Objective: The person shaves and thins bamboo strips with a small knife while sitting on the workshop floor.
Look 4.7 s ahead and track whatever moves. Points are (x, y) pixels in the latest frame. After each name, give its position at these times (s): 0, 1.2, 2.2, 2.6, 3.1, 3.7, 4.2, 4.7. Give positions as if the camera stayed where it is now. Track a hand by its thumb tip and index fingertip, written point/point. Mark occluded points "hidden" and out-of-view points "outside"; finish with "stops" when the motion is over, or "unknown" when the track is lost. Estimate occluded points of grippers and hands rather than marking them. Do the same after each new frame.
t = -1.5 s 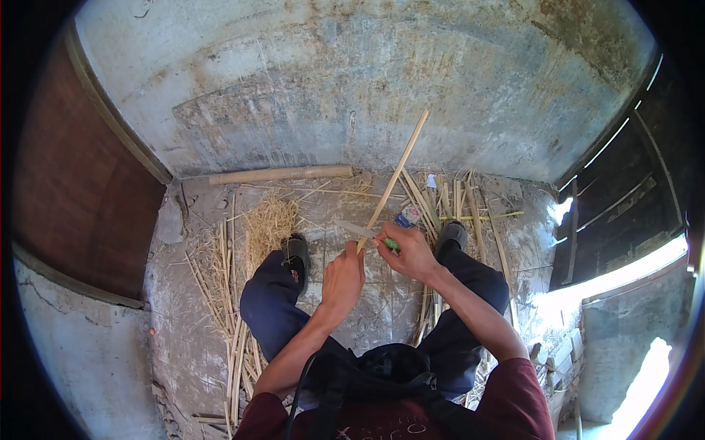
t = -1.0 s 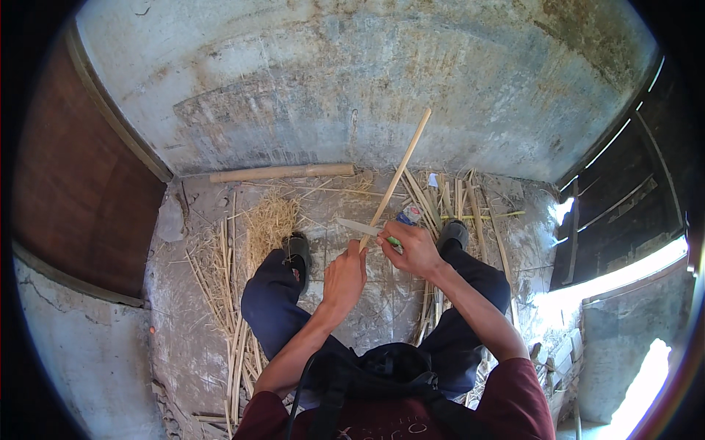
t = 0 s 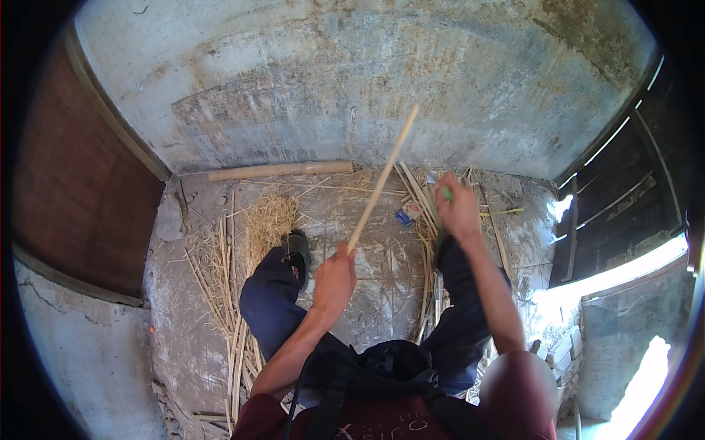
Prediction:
long bamboo strip: (361, 223) (379, 210) (381, 216) (384, 230) (382, 217) (378, 217) (385, 235) (378, 232)
small green-handled knife: (441, 188) (380, 225) (378, 231) (411, 194) (383, 225) (377, 228) (408, 194) (384, 226)
left hand: (355, 251)/(347, 254) (366, 248)/(363, 246) (372, 251)/(366, 244) (376, 258)/(371, 256) (370, 254)/(371, 257) (368, 252)/(364, 255) (373, 270)/(369, 271) (367, 262)/(366, 267)
right hand: (432, 195)/(435, 192) (383, 233)/(381, 224) (387, 236)/(381, 226) (410, 206)/(406, 199) (392, 230)/(385, 219) (385, 233)/(380, 224) (414, 201)/(412, 198) (392, 230)/(386, 222)

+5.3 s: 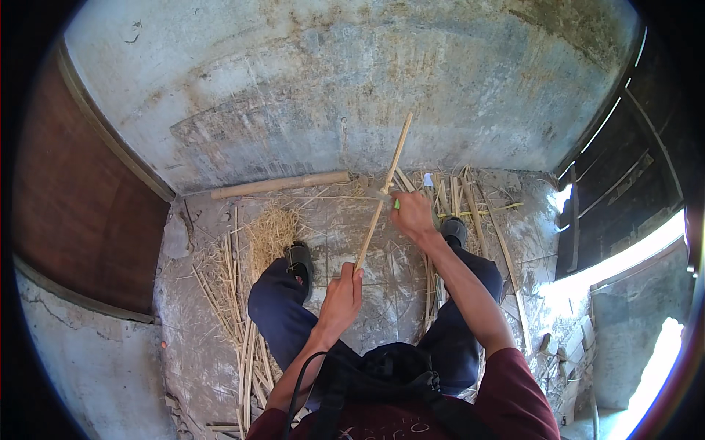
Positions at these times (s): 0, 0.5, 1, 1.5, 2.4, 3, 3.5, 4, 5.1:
long bamboo strip: (368, 239) (364, 243) (360, 254) (360, 272) (352, 254) (354, 240) (344, 234) (346, 233) (354, 239)
small green-handled knife: (391, 200) (392, 197) (407, 184) (428, 174) (424, 179) (364, 227) (352, 248) (357, 244) (370, 232)
left hand: (361, 272)/(354, 275) (355, 279)/(349, 279) (351, 289)/(346, 288) (347, 306)/(341, 306) (341, 282)/(349, 294) (347, 267)/(356, 278) (341, 259)/(344, 275) (354, 270)/(346, 279) (353, 263)/(351, 278)
right hand: (396, 209)/(392, 202) (401, 201)/(396, 195) (414, 193)/(412, 189) (435, 184)/(437, 183) (415, 185)/(421, 176) (370, 235)/(373, 225) (358, 255)/(360, 250) (362, 252)/(363, 248) (380, 238)/(374, 228)

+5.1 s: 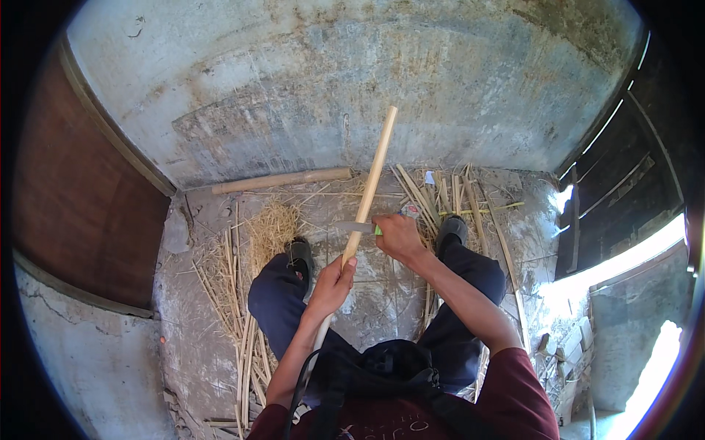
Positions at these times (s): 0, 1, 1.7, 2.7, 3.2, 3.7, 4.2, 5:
small green-handled knife: (371, 229) (378, 212) (404, 192) (358, 247) (357, 251) (354, 247) (375, 215) (361, 238)
left hand: (354, 259)/(352, 274) (351, 261)/(351, 281) (343, 275)/(343, 293) (359, 269)/(348, 279) (358, 266)/(352, 266) (352, 266)/(344, 268) (358, 273)/(348, 277) (356, 265)/(344, 270)
right hand: (382, 235)/(375, 224) (386, 218)/(384, 213) (399, 201)/(396, 204) (368, 249)/(359, 241) (364, 255)/(356, 247) (365, 248)/(358, 240) (383, 224)/(380, 218) (369, 244)/(361, 234)

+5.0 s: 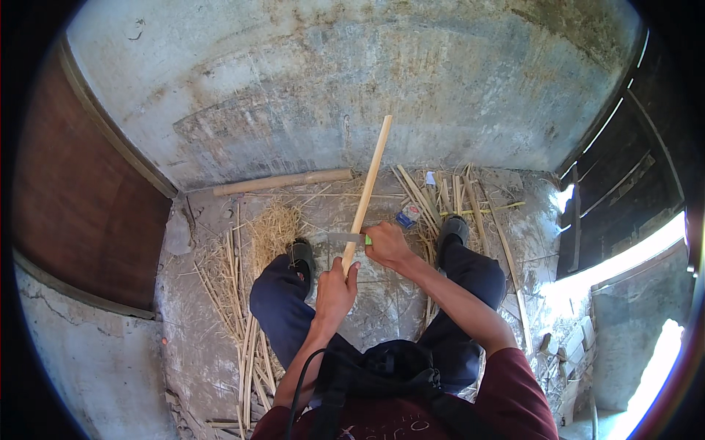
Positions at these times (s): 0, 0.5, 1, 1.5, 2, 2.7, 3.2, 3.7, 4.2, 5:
long bamboo strip: (352, 242) (351, 240) (350, 248) (350, 258) (343, 268) (352, 268) stops
small green-handled knife: (362, 239) (365, 230) (385, 204) (394, 193) (396, 187) (392, 188) (394, 188) (393, 191) (395, 190) (400, 188)
left hand: (357, 265)/(345, 270) (356, 263)/(344, 267) (354, 274)/(343, 280) (352, 282)/(341, 284) (345, 293)/(334, 292) (351, 295)/(339, 295) stops
right hand: (370, 244)/(362, 234) (370, 237)/(366, 225) (392, 211)/(388, 204) (400, 201)/(396, 193) (403, 194)/(401, 187) (399, 194)/(401, 190) (399, 192)/(402, 189) (399, 197)/(402, 194) (400, 197)/(402, 192) (408, 195)/(404, 185)

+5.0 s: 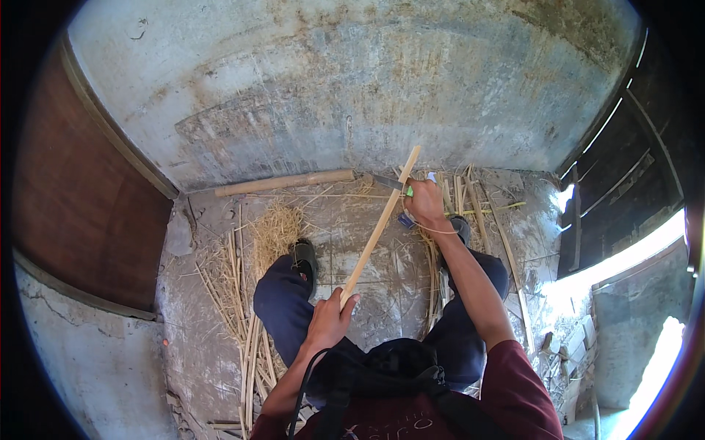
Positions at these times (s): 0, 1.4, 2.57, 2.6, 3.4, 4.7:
long bamboo strip: (359, 267) (351, 212) (356, 217) (355, 218) (359, 217) (362, 217)
small green-handled knife: (403, 188) (422, 160) (380, 206) (379, 207) (370, 232) (373, 229)
left hand: (356, 297)/(343, 295) (349, 221)/(347, 249) (356, 231)/(356, 246) (356, 231)/(356, 246) (359, 233)/(362, 250) (365, 240)/(367, 245)
right hand: (411, 194)/(407, 185) (424, 170)/(429, 164) (384, 214)/(389, 208) (384, 215)/(389, 209) (375, 241)/(380, 235) (380, 235)/(383, 232)

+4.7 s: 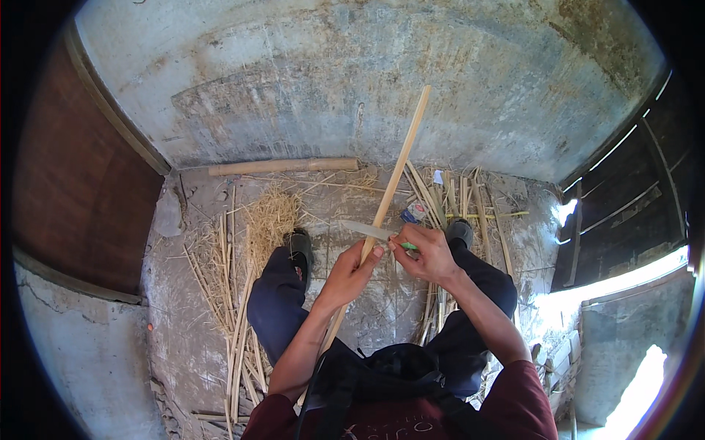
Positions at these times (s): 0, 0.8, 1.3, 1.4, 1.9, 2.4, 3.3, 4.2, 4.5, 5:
long bamboo strip: (378, 222) (378, 224) (378, 221) (378, 221) (377, 229) (379, 232) (380, 255) (392, 228) (397, 221) (386, 220)
small green-handled knife: (390, 238) (390, 241) (391, 236) (391, 236) (402, 224) (399, 229) (461, 172) (459, 182) (443, 201) (408, 218)
left hand: (381, 249)/(379, 253) (383, 254)/(379, 248) (381, 255)/(374, 249) (381, 254)/(374, 249) (383, 256)/(374, 257) (385, 260)/(376, 258) (378, 290)/(366, 289) (390, 224)/(394, 232) (401, 234)/(405, 222) (388, 246)/(394, 232)
right hand: (396, 245)/(401, 243) (395, 248)/(401, 246) (395, 243)/(401, 243) (396, 244)/(401, 242) (407, 233)/(411, 231) (405, 239)/(410, 237) (463, 176)/(470, 179) (446, 194)/(453, 179) (441, 207)/(451, 189) (413, 228)/(417, 216)

